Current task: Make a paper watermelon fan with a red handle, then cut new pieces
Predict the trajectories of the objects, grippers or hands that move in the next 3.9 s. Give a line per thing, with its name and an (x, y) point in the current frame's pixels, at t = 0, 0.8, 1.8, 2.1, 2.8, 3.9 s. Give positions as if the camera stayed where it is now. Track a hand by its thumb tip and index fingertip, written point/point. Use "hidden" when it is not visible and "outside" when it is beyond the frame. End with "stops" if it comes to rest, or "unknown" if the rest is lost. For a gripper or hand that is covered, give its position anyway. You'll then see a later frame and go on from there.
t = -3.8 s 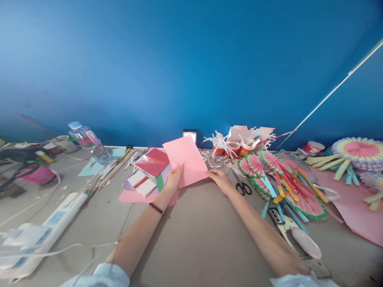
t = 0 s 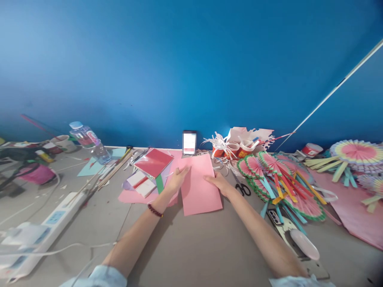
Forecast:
pink paper sheet: (200, 185) (205, 184) (207, 190) (207, 190) (209, 199) (205, 190)
right hand: (203, 178)/(201, 174) (224, 163)/(223, 161) (227, 160)/(225, 161) (227, 161)/(225, 161) (226, 159)/(227, 160) (217, 165)/(214, 165)

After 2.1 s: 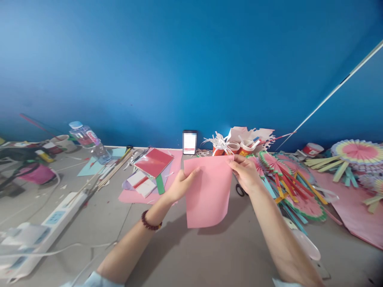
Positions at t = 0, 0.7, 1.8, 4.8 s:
pink paper sheet: (208, 191) (210, 199) (205, 190) (202, 180)
right hand: (228, 160)/(226, 161) (227, 159)/(228, 160) (218, 165)/(215, 164) (215, 165)/(213, 166)

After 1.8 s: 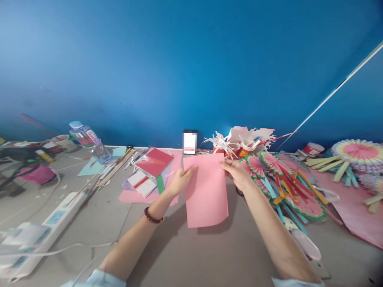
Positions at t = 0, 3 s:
pink paper sheet: (206, 190) (203, 180)

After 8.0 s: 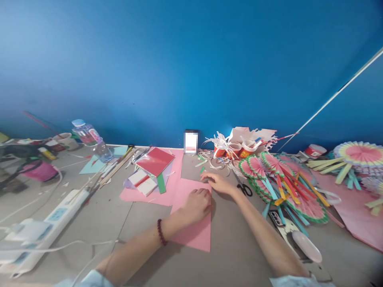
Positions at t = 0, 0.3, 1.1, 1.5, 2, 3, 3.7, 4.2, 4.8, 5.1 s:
pink paper sheet: (191, 212) (193, 213) (195, 204) stops
left hand: (211, 205)/(211, 202) (213, 210)/(213, 201) (212, 207)/(211, 189) (212, 207)/(211, 189) (211, 204)/(211, 189) (207, 185)/(207, 184) (204, 188)/(207, 192) (205, 196)/(209, 200) (208, 205)/(211, 208) (214, 214)/(218, 214)
right hand: (210, 183)/(201, 182) (207, 177)/(202, 170) (207, 179)/(209, 181) (207, 175)/(208, 178) stops

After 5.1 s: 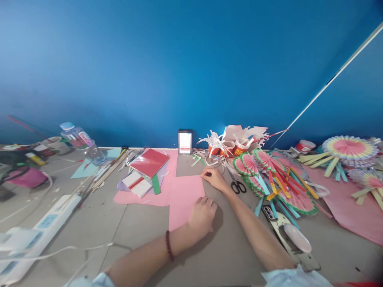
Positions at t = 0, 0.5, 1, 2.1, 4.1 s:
pink paper sheet: (189, 204) (190, 202) (188, 192) stops
left hand: (210, 213)/(213, 211) (204, 196)/(206, 194) (204, 192)/(208, 185) (205, 190)/(206, 191) unknown

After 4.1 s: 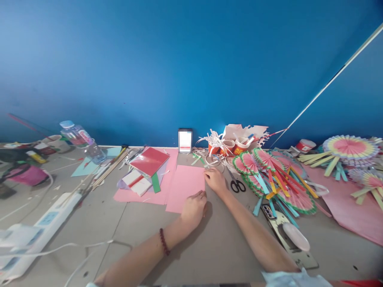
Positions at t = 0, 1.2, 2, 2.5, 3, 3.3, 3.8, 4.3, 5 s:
pink paper sheet: (187, 189) (188, 189) (198, 198) stops

